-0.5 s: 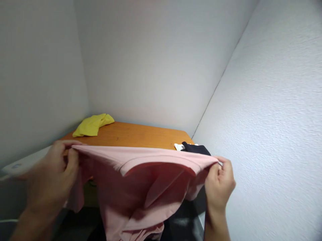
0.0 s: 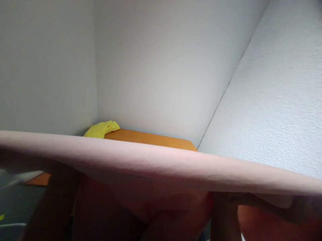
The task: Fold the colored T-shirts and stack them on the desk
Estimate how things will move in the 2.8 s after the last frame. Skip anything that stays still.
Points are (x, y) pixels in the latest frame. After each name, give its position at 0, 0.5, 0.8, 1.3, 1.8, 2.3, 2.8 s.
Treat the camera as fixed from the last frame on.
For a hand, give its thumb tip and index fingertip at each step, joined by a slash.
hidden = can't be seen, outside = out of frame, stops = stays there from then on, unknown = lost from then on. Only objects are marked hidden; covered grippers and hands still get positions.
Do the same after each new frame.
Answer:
pink T-shirt: (145, 170) (146, 151) (143, 160) (143, 163) stops

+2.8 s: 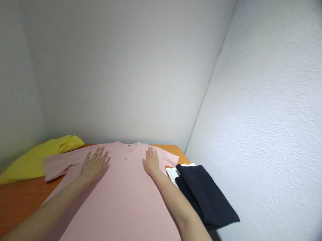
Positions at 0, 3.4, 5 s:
pink T-shirt: (121, 194) (105, 206) (99, 234)
right hand: (144, 160)/(147, 151) (89, 146)/(93, 145) outside

